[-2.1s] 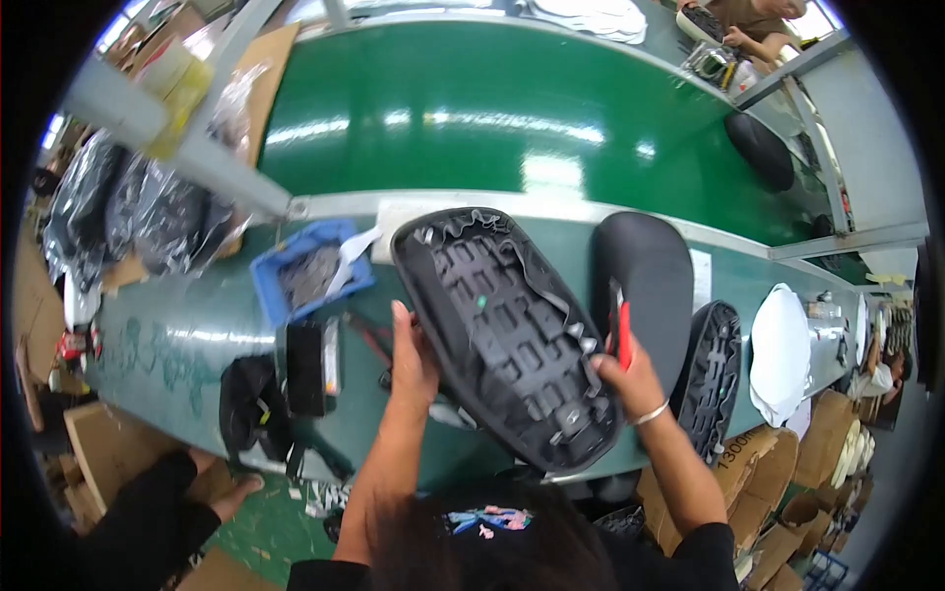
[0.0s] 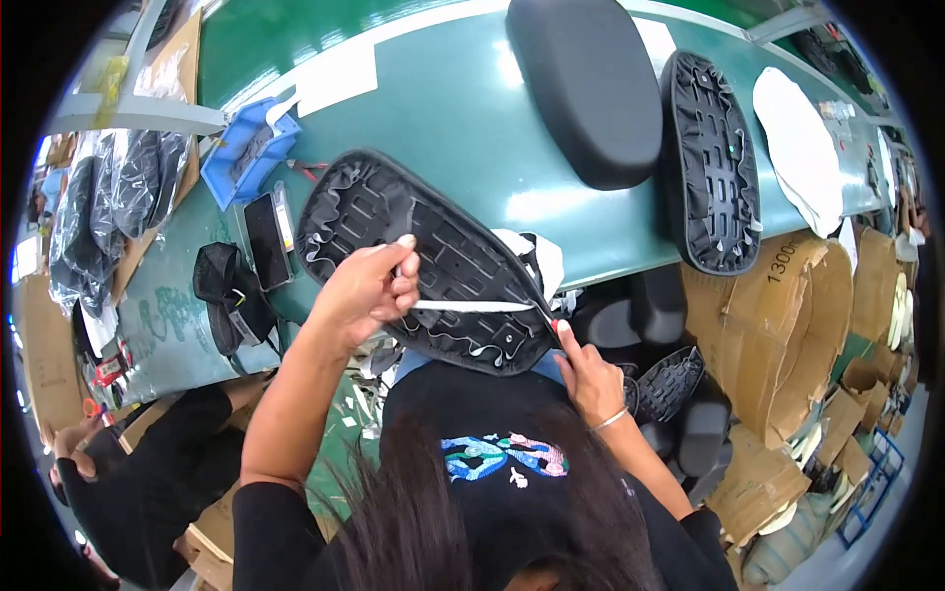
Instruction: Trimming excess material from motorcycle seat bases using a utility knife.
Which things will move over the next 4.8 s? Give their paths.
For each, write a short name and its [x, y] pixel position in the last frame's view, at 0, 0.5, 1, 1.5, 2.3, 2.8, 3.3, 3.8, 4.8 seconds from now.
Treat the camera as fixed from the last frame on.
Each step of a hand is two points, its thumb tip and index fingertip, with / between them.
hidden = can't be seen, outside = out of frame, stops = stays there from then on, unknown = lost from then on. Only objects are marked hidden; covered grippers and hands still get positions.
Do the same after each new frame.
black motorcycle seat: [425, 263] [419, 256] [414, 218] [417, 224] [442, 217] [455, 220] [439, 236] [426, 283] [413, 263]
red utility knife: [549, 321] [552, 328] [565, 221] [567, 215] [519, 158] [529, 311] [513, 177] [549, 227] [553, 282]
black and white vinyl strip: [450, 304] [479, 287] [441, 189] [503, 115] [440, 86] [271, 139] [387, 222] [475, 249] [492, 203]
left hand: [419, 236]/[411, 267] [518, 278]/[509, 288] [525, 193]/[516, 181] [490, 101]/[489, 113] [483, 134]/[458, 121] [191, 120]/[210, 126] [389, 266]/[372, 247] [518, 274]/[490, 283] [482, 189]/[465, 207]
right hand: [556, 359]/[560, 321] [556, 368]/[564, 330] [571, 248]/[577, 204] [569, 241]/[579, 198] [518, 180]/[523, 139] [523, 343]/[542, 297] [491, 209]/[518, 160] [554, 250]/[558, 204] [552, 311]/[565, 265]

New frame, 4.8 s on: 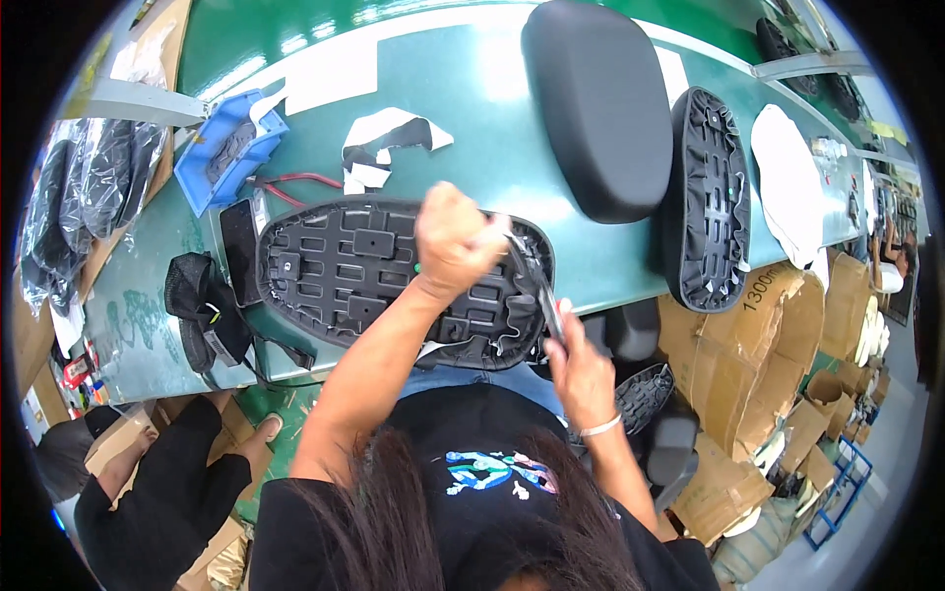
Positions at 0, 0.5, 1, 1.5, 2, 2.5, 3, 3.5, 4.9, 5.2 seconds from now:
black motorcycle seat: [405, 285] [448, 283] [425, 261] [439, 240] [393, 130] outside outside outside hidden hidden
black motorcycle seat: outside outside outside outside outside outside hidden [484, 147] [420, 293] [421, 291]
red utility knife: [552, 318] [546, 173] [520, 192] [514, 316] [592, 79] outside outside [499, 214] [529, 310] [553, 339]
black and white vinyl strip: [502, 236] [432, 215] [445, 183] [230, 294] [419, 241] [472, 231] [478, 227] [405, 276] [391, 148] [391, 148]
left hand: [493, 220]/[474, 238] [414, 124]/[433, 164] [422, 152]/[410, 129] [157, 262]/[152, 241] [290, 132]/[316, 142] [451, 221]/[444, 212] [441, 217]/[439, 200] [362, 249]/[362, 222] [459, 252]/[471, 256] [508, 291]/[524, 317]
right hand: [549, 346]/[567, 302] [559, 191]/[533, 156] [542, 225]/[530, 175] [500, 352]/[524, 308] [564, 82]/[588, 70] outside outside [490, 252]/[509, 219] [545, 344]/[537, 300] [564, 371]/[560, 339]

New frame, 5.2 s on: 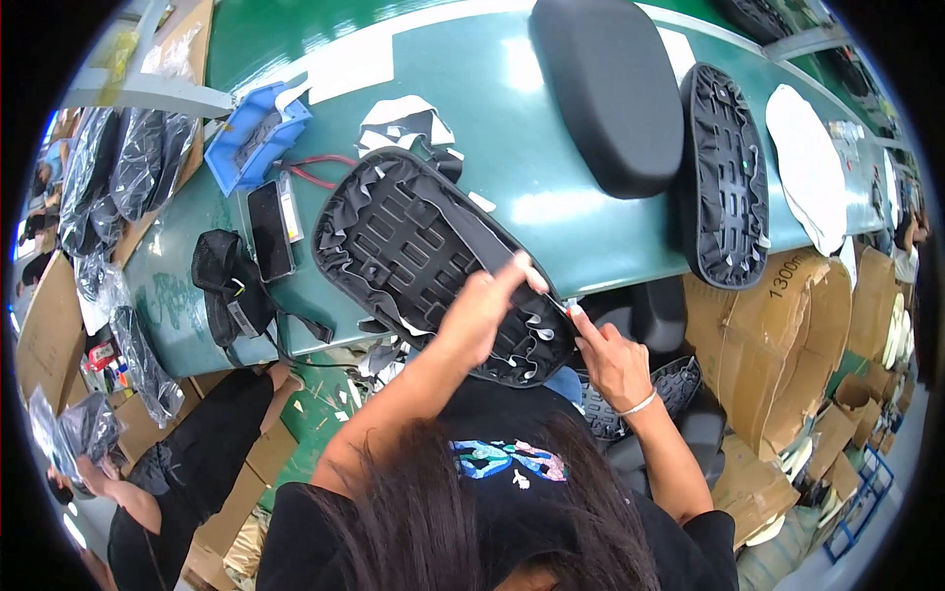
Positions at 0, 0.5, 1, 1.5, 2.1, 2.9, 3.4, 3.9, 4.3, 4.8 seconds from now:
black motorcycle seat: [440, 266] [446, 265] [424, 238] [420, 206] [441, 125] [449, 141] [446, 247] [417, 292] [423, 295] [434, 287]
red utility knife: [569, 312] [574, 351] [598, 271] [601, 210] [565, 167] [542, 330] [551, 204] [537, 244] [533, 278] [577, 311]
black and white vinyl strip: [472, 229] [458, 242] [455, 202] [458, 188] [434, 106] [306, 112] [441, 299] [445, 178] [479, 192] [484, 182]
left hand: [519, 256]/[537, 284] [506, 273]/[480, 236] [575, 262]/[560, 257] [498, 155]/[493, 157] [438, 50]/[441, 85] [209, 71]/[229, 65] [401, 268]/[377, 253] [486, 284]/[472, 289] [474, 289]/[467, 300] [544, 311]/[538, 292]
right hand: [581, 345]/[576, 311] [576, 380]/[584, 344] [592, 298]/[605, 262] [611, 234]/[603, 192] [598, 205]/[580, 159] [532, 363]/[562, 320] [530, 237]/[559, 187] [546, 266]/[543, 226] [570, 305]/[539, 275] [593, 343]/[588, 300]

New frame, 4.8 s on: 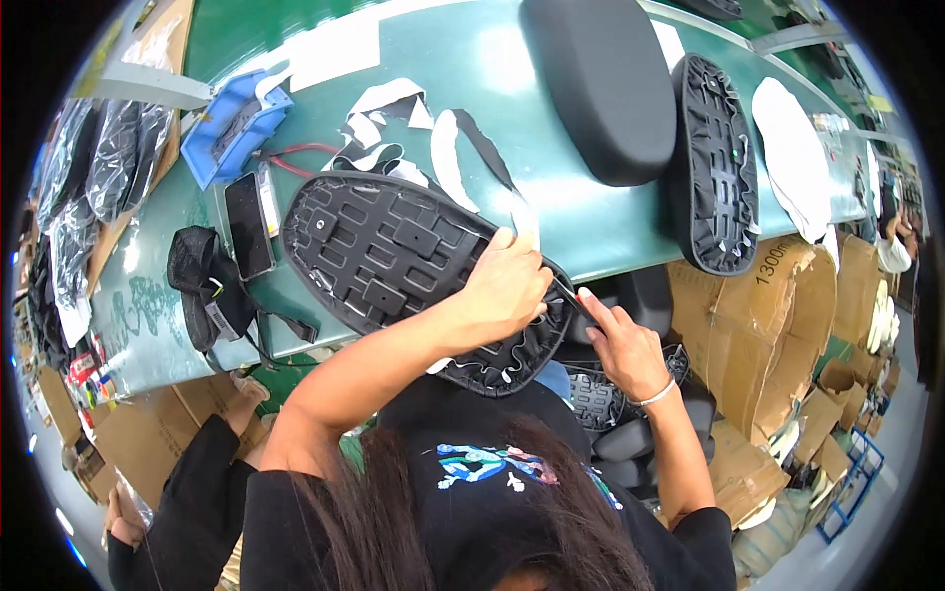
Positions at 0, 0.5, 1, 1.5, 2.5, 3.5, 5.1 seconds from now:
black motorcycle seat: [428, 281] [401, 241] [420, 232] [397, 189] [415, 205] [406, 215] outside
red utility knife: [576, 303] [562, 232] [568, 218] [543, 214] [535, 187] [502, 153] outside
black and white vinyl strip: [480, 170] [461, 141] [444, 156] [307, 113] [282, 153] [382, 201] [443, 164]
left hand: [543, 303]/[536, 284] [509, 210]/[514, 197] [428, 112]/[433, 138] [254, 65]/[294, 108] [222, 139]/[240, 132] [468, 157]/[467, 150] [326, 13]/[341, 15]
right hand: [593, 335]/[587, 291] [572, 259]/[572, 213] [590, 250]/[578, 206] [565, 254]/[550, 199] [545, 231]/[535, 179] [525, 192]/[515, 140] outside

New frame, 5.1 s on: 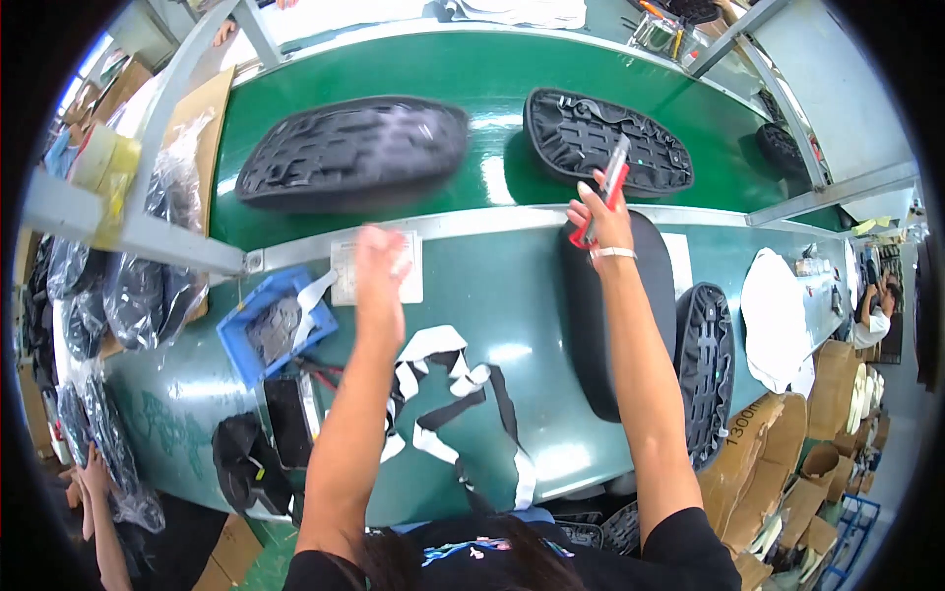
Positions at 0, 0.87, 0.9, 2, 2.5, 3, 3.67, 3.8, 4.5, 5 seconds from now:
black motorcycle seat: [605, 140] [504, 447] [506, 449] [494, 453] stops
red utility knife: [605, 189] [583, 494] [578, 497] [594, 504] [528, 436] hidden hidden hidden [592, 522] [619, 470]
black and white vinyl strip: [425, 362] [419, 482] [419, 489] hidden hidden hidden hidden hidden hidden hidden
black and white vinyl strip: [480, 428] [414, 501] [414, 508] hidden hidden hidden hidden hidden hidden hidden
bunch of black and white vinyl scraps: hidden hidden hidden [553, 490] [524, 452] [493, 448] [363, 541] [381, 556] [393, 562] [393, 562]
left hand: [374, 237]/[385, 225] [435, 524]/[431, 516] [427, 533]/[423, 526] [371, 532]/[372, 533] [424, 445]/[399, 444] [423, 419]/[409, 419] [327, 505]/[316, 474] [323, 527]/[313, 496] [237, 531]/[215, 522] [423, 508]/[412, 503]
right hand: [582, 187]/[596, 174] [570, 510]/[577, 498] [569, 516]/[576, 506] [581, 505]/[583, 501] [515, 439]/[527, 421] [463, 392]/[468, 372] [445, 445]/[435, 432] [470, 451]/[460, 439] [584, 519]/[585, 516] [599, 481]/[613, 458]

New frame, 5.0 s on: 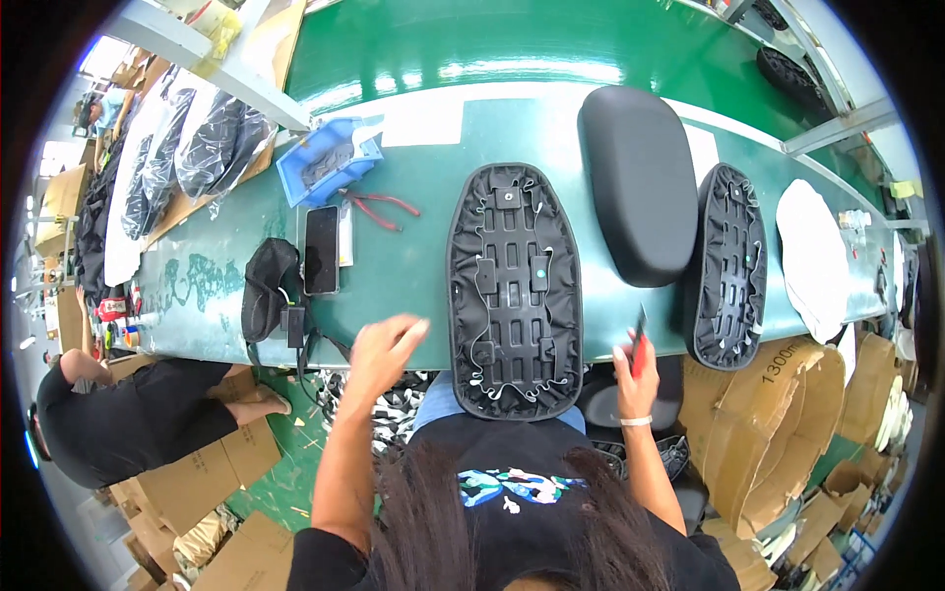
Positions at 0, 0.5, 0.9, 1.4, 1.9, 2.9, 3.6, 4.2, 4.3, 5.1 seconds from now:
black motorcycle seat: [514, 293] [507, 285] [499, 274] [483, 263] [464, 276] [475, 343] [475, 341] [472, 332] [473, 329] [477, 308]
red utility knife: [639, 343] [585, 247] [561, 279] [557, 312] [576, 372] [629, 326] [588, 318] [597, 349] [596, 361] [601, 326]
black and white vinyl strip: hidden hidden [528, 216] [514, 244] [473, 275] [491, 275] [477, 276] [490, 285] [488, 277] [474, 259]
left hand: [424, 327]/[416, 332] [544, 232]/[531, 243] [530, 210]/[521, 229] [513, 214]/[526, 231] [427, 230]/[387, 216] [561, 351]/[559, 332] [562, 339]/[540, 333] [585, 345]/[572, 335] [587, 336]/[570, 332] [585, 301]/[570, 302]
right hand: [616, 350]/[633, 330] [587, 269]/[597, 234] [569, 312]/[573, 270] [562, 349]/[565, 309] [565, 385]/[588, 351] [629, 344]/[639, 313] [611, 339]/[587, 313] [601, 376]/[611, 341] [593, 387]/[609, 351] [598, 351]/[613, 314]

